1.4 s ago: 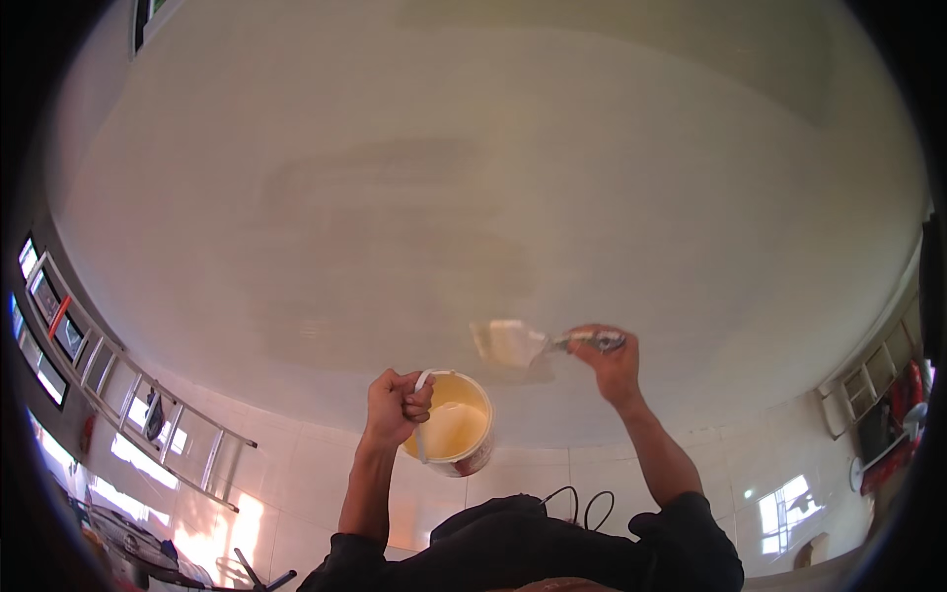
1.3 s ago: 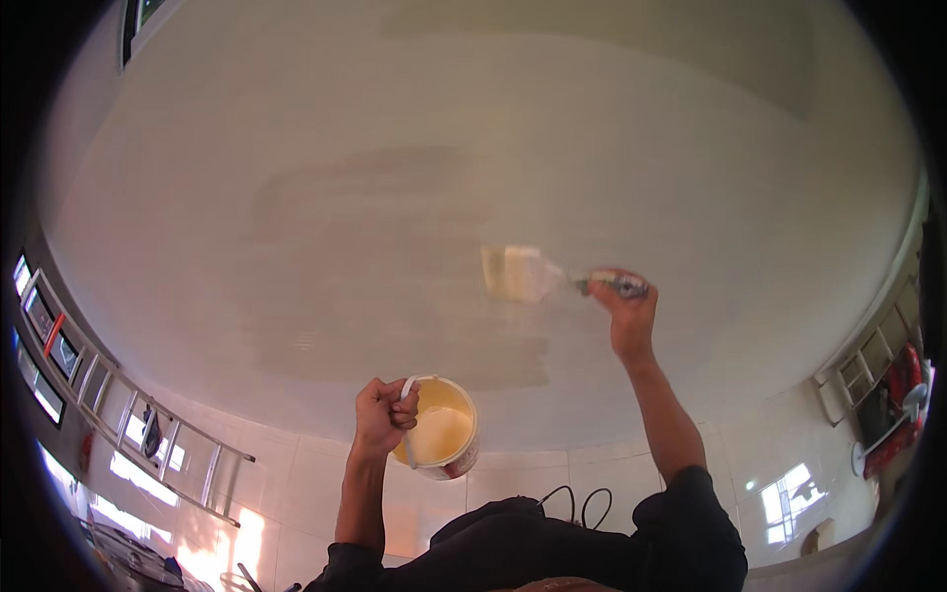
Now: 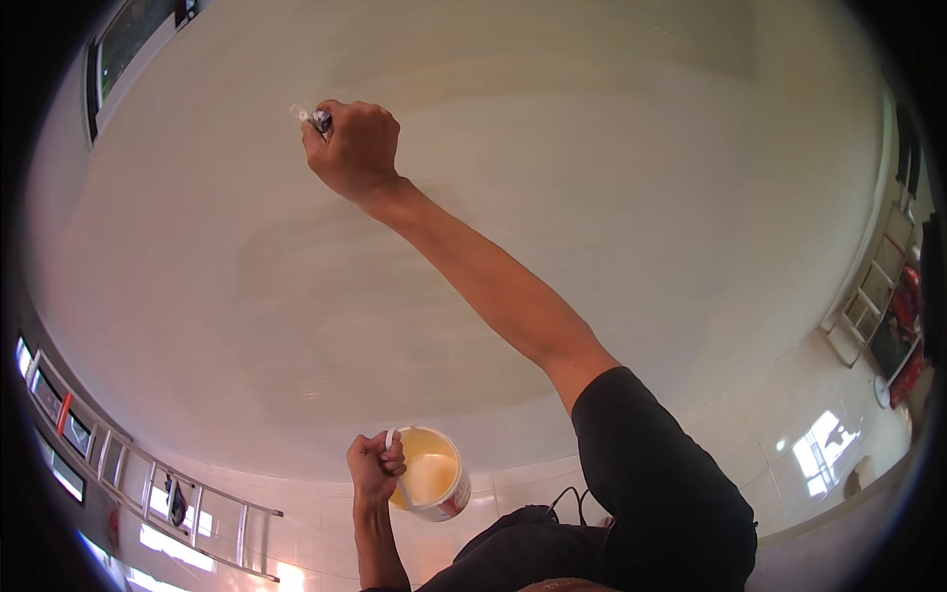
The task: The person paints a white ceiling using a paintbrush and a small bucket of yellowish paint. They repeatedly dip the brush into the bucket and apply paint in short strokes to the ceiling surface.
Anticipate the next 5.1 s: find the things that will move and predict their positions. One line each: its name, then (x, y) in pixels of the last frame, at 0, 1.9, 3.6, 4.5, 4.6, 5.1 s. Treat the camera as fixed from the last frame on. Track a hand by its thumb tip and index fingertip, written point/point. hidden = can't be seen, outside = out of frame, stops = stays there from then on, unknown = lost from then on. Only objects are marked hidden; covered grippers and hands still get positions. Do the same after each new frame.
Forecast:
small white paint bucket: (429, 474) (441, 471) (422, 470) (439, 467) (438, 467) (453, 460)
wide paintbrush: (312, 118) (578, 54) (295, 119) (468, 435) (466, 438) (480, 434)
left hand: (376, 437)/(397, 437) (373, 434)/(398, 435) (379, 439)/(398, 435) (403, 420)/(439, 416) (403, 419)/(440, 415) (424, 411)/(460, 409)
right hand: (315, 131)/(328, 139) (569, 66)/(578, 65) (303, 136)/(312, 138) (474, 433)/(479, 425) (470, 438)/(476, 430) (483, 443)/(488, 435)

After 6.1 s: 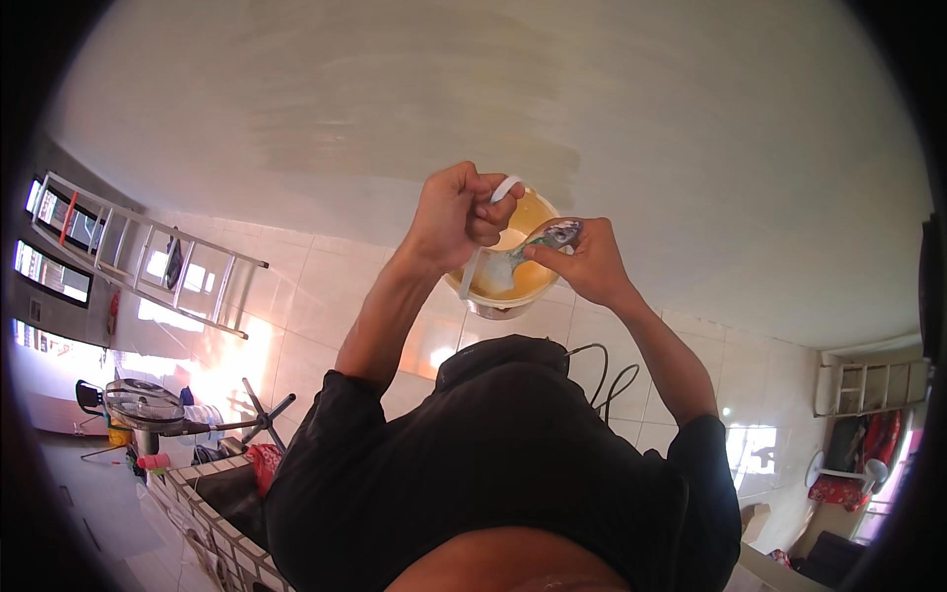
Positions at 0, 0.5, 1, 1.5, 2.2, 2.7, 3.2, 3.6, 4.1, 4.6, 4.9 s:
small white paint bucket: (503, 258) (501, 259) (508, 261) (518, 257) (501, 258) (501, 259) (498, 262) (499, 261) (506, 258) (520, 255) (536, 264)
wide paintbrush: (522, 253) (549, 236) (540, 221) (707, 137) hidden hidden hidden hidden hidden (683, 203) (574, 230)
left hand: (479, 186)/(518, 197) (473, 188)/(511, 202) (472, 190)/(505, 202) (458, 189)/(491, 195) (448, 194)/(478, 199) (448, 199)/(478, 199) (437, 204)/(467, 204) (435, 200)/(467, 200) (447, 199)/(477, 202) (486, 183)/(525, 198) (518, 168)/(567, 197)
right hand: (530, 253)/(533, 240) (552, 250)/(558, 234) (542, 233)/(550, 219) (739, 151)/(734, 147) unknown

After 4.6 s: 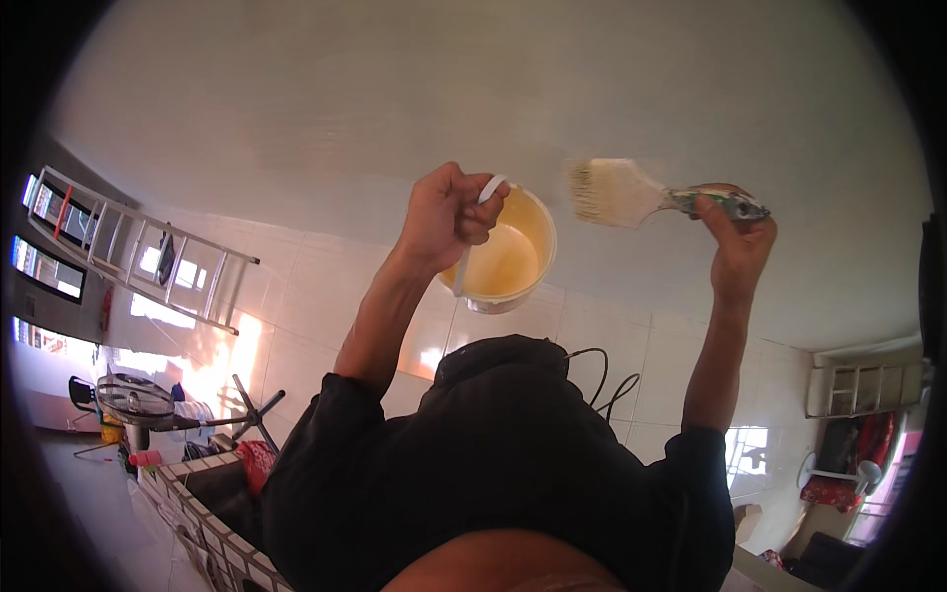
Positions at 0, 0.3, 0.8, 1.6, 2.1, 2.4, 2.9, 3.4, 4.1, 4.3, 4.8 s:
small white paint bucket: (500, 252) (514, 261) (530, 264) (519, 261) (526, 265) (525, 265) (520, 264) (509, 270) (532, 258) (524, 258) (512, 264)
wide paintbrush: (666, 198) (556, 227) (559, 241) (540, 237) (565, 238) (540, 260) (560, 241) (536, 245) (778, 198) (873, 167) (838, 31)
left hand: (465, 180)/(504, 195) (496, 164)/(547, 193) (522, 170)/(554, 203) (493, 177)/(529, 201) (497, 175)/(540, 201) (501, 174)/(548, 203) (487, 171)/(533, 204) (485, 174)/(526, 205) (468, 168)/(508, 191) (459, 173)/(496, 192) (447, 182)/(479, 201)
right hand: (704, 198)/(703, 192) (565, 231)/(572, 220) (560, 249)/(566, 240) (541, 242)/(550, 234) (566, 251)/(577, 240) (548, 259)/(555, 253) (565, 256)/(568, 243) (538, 250)/(545, 240) (803, 221)/(795, 220) (880, 189)/(876, 189) (831, 31)/(840, 38)

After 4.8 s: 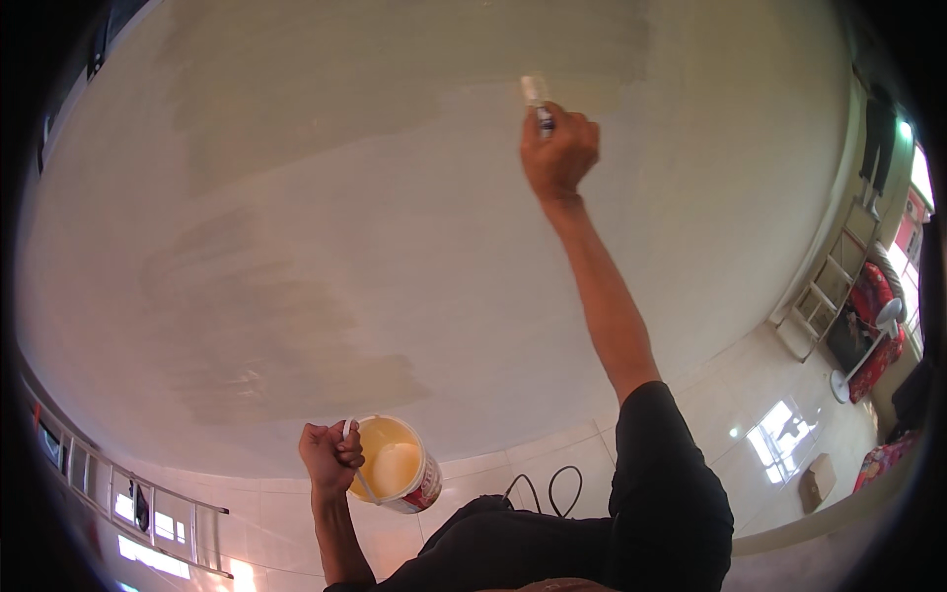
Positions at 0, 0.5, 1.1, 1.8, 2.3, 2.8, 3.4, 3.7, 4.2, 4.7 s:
small white paint bucket: (394, 465) (388, 462) (394, 465) (395, 466) (381, 465) (357, 467) (351, 484) (358, 484) (364, 476) (366, 468)
wide paintbrush: (539, 107) (538, 103) (512, 100) (682, 100) (317, 154) (400, 393) (384, 444) (388, 452) (375, 456) (375, 474)
left hand: (322, 424)/(351, 429) (318, 428)/(346, 432) (324, 426)/(352, 429) (326, 426)/(356, 431) (324, 431)/(352, 434) (322, 432)/(343, 439) (323, 432)/(329, 444) (326, 434)/(345, 439) (317, 445)/(350, 443) (307, 435)/(346, 435)
right hand: (532, 115)/(544, 111) (553, 104)/(564, 113) (513, 111)/(525, 107) (680, 94)/(689, 104) (324, 168)/(330, 158) (411, 379)/(413, 376) (382, 456)/(389, 447) (389, 461)/(395, 454) (385, 464)/(380, 455) (379, 476)/(384, 464)

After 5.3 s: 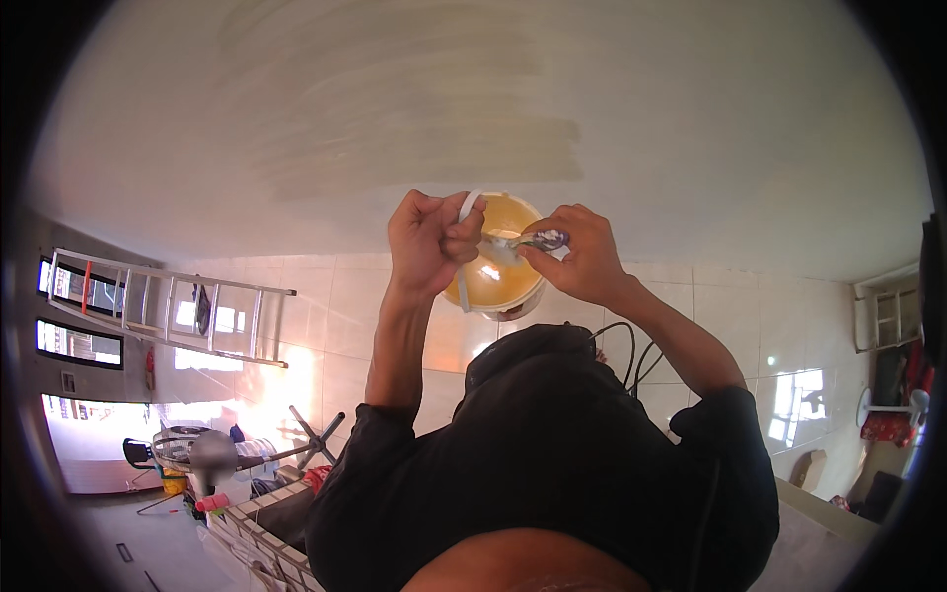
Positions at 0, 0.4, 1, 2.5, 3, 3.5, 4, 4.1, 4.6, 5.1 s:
small white paint bucket: (494, 260) (492, 259) (468, 242) (453, 254) (462, 249) (463, 256) (462, 250) (464, 247) (460, 260) (442, 241)
wide paintbrush: (519, 244) (514, 214) (621, 107) outside hidden outside hidden hidden outside (539, 148)
left hand: (431, 197)/(482, 208) (436, 197)/(478, 206) (398, 191)/(437, 193) (382, 204)/(420, 206) (383, 208)/(420, 207) (382, 204)/(421, 205) (379, 208)/(417, 207) (383, 208)/(420, 206) (395, 206)/(426, 207) (387, 207)/(410, 214)
right hand: (528, 253)/(531, 238) (517, 227)/(522, 214) (658, 113)/(652, 110) outside unknown

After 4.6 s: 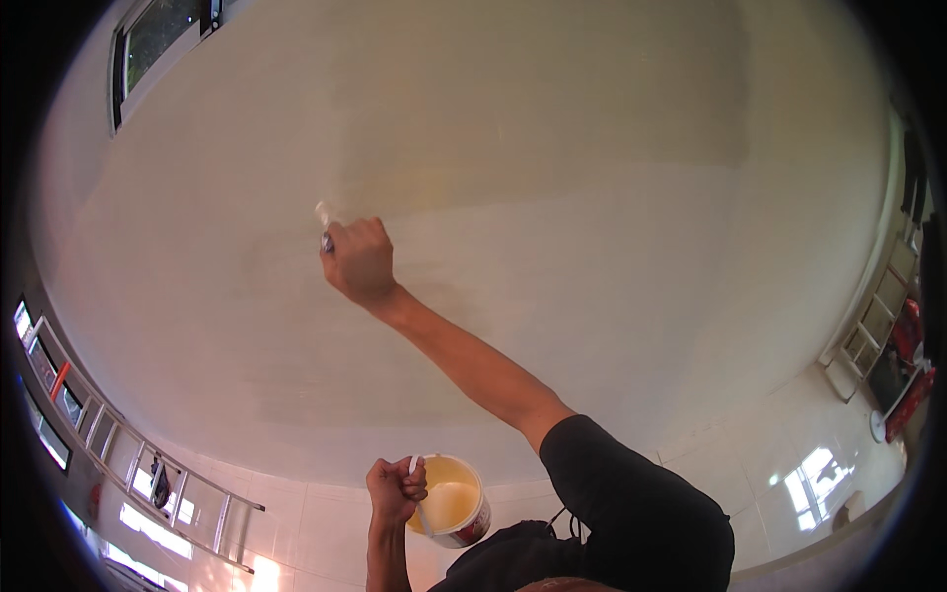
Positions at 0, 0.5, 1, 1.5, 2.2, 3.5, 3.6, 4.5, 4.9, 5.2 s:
small white paint bucket: (447, 502) (434, 490) (462, 498) (482, 498) (489, 485) (512, 481) (513, 479) (484, 489) (465, 493) (465, 493)
wide paintbrush: (326, 228) (497, 423) (476, 470) (502, 470) (505, 473) (523, 447) (531, 448) (499, 460) (589, 361) (648, 218)
left hand: (392, 464)/(416, 465) (389, 465)/(408, 471) (418, 457)/(453, 453) (453, 447)/(486, 456) (451, 449)/(487, 445) (461, 441)/(493, 446) (461, 443)/(493, 447) (434, 451)/(464, 455) (397, 454)/(434, 457) (402, 457)/(432, 457)
right hand: (336, 241)/(338, 236) (510, 414)/(511, 413) (480, 473)/(484, 461) (503, 476)/(508, 469) (513, 474)/(515, 463) (527, 458)/(529, 444) (531, 458)/(533, 444) (505, 467)/(506, 458) (611, 363)/(610, 357) (669, 225)/(669, 222)

